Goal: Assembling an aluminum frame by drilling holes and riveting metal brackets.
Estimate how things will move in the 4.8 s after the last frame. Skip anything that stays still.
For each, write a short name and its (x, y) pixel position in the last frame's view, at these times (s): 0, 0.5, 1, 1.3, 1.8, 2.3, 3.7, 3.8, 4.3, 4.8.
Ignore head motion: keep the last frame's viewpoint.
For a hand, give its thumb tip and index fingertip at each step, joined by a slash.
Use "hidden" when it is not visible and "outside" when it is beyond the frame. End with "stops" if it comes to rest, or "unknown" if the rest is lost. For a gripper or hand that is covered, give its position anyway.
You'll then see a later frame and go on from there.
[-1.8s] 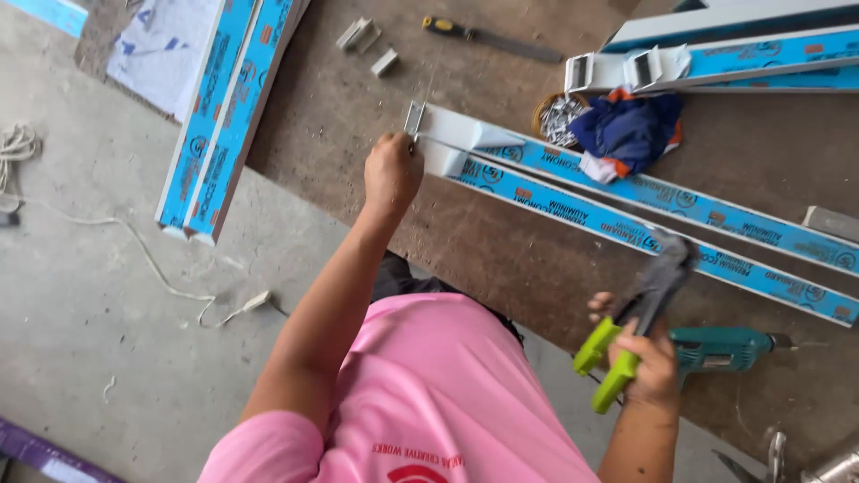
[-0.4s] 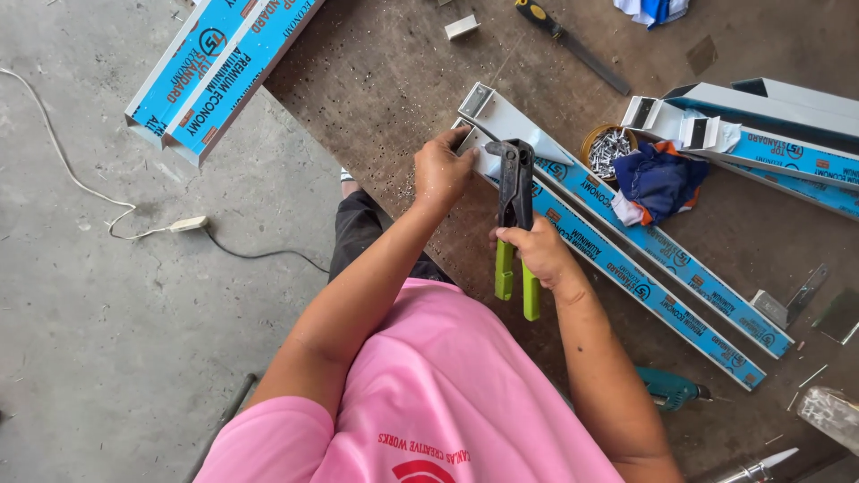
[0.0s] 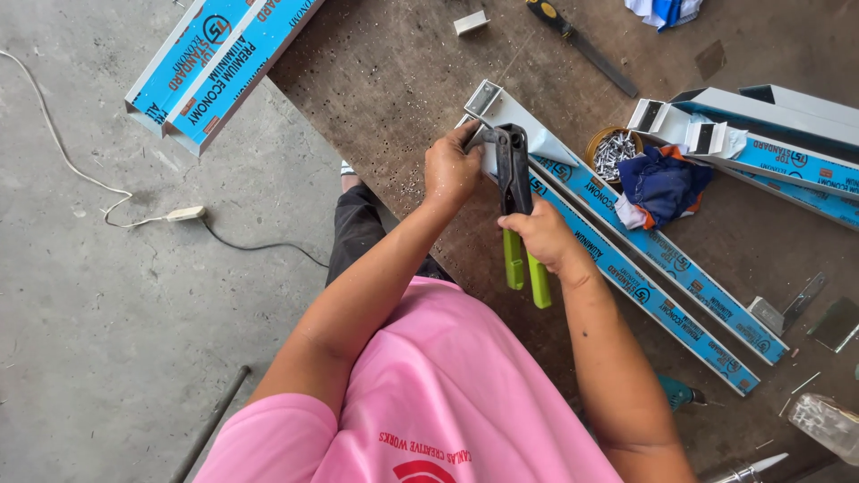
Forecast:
hand rivet gun with green handles: (518, 208) (523, 201) (544, 196) (534, 192) (531, 198) (537, 198) (619, 387) (636, 402) (660, 417) (662, 372)
left hand: (481, 147)/(479, 122) (485, 159)/(479, 128) (485, 153)/(480, 123) (480, 151)/(479, 128) (482, 151)/(480, 134) (484, 150)/(480, 136) (587, 154)/(596, 152) (605, 144)/(608, 145) (613, 148)/(608, 152) (627, 147)/(626, 144)
right hand: (503, 220)/(505, 214) (502, 214)/(512, 211) (519, 209)/(546, 227) (507, 201)/(524, 192) (505, 202)/(522, 199) (512, 198)/(535, 200) (610, 401)/(623, 412) (628, 413)/(635, 407) (650, 415)/(642, 447) (666, 366)/(648, 381)

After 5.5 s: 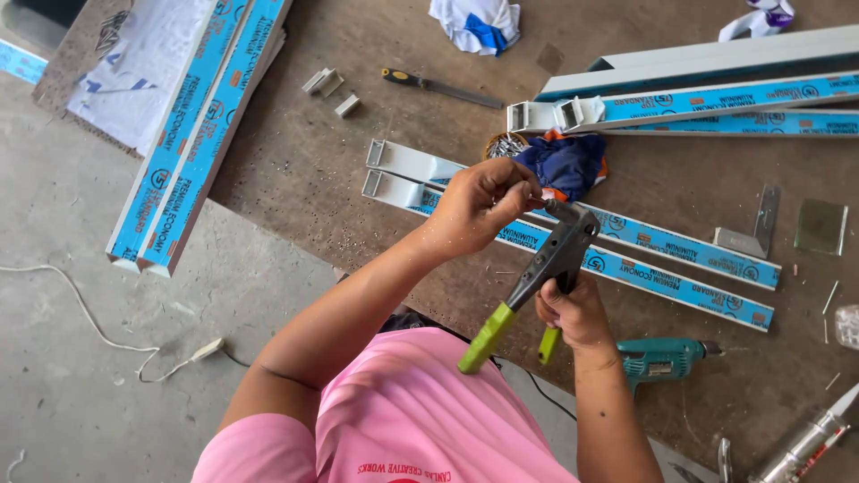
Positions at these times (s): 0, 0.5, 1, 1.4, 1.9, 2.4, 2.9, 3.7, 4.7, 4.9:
hand rivet gun with green handles: (540, 279) (473, 263) (432, 236) (437, 234) (434, 232) (443, 230) (439, 226) (439, 228) (345, 232) (231, 246)
navy, orange and white cloth: (564, 164) (564, 164) (564, 164) (564, 164) (564, 164) (564, 164) (564, 164) (564, 164) (557, 164) (620, 193)
small silver rivet: (545, 203) (455, 186) (377, 190) hidden hidden hidden hidden hidden hidden hidden
left hand: (531, 190)/(530, 205) (449, 180)/(455, 181) (393, 210)/(372, 196) (398, 208)/(379, 198) (396, 209)/(383, 200) (394, 208)/(382, 200) (398, 207)/(384, 200) (397, 207)/(383, 199) (330, 193)/(346, 214) (215, 208)/(228, 224)
right hand: (545, 279)/(542, 295) (453, 281)/(447, 261) (410, 246)/(422, 253) (419, 240)/(431, 245) (416, 244)/(446, 237) (420, 244)/(440, 229) (415, 236)/(438, 230) (425, 241)/(443, 229) (543, 172)/(575, 165) (595, 215)/(621, 212)

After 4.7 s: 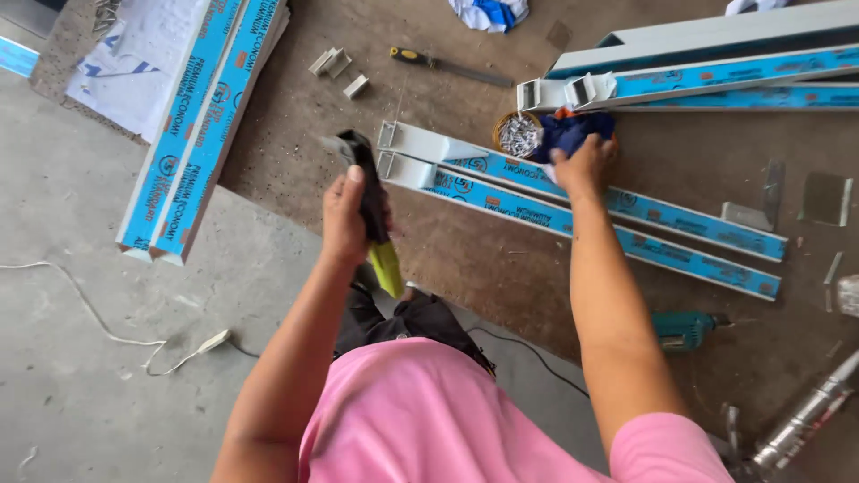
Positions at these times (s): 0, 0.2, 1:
hand rivet gun with green handles: (369, 208) (255, 224) (161, 303)
navy, orange and white cloth: (574, 138) (641, 165) (422, 234)
left hand: (355, 169)/(369, 190) (239, 186)/(251, 202) (200, 275)/(184, 280)
right hand: (560, 147)/(592, 139) (615, 188)/(642, 184) (429, 241)/(447, 231)

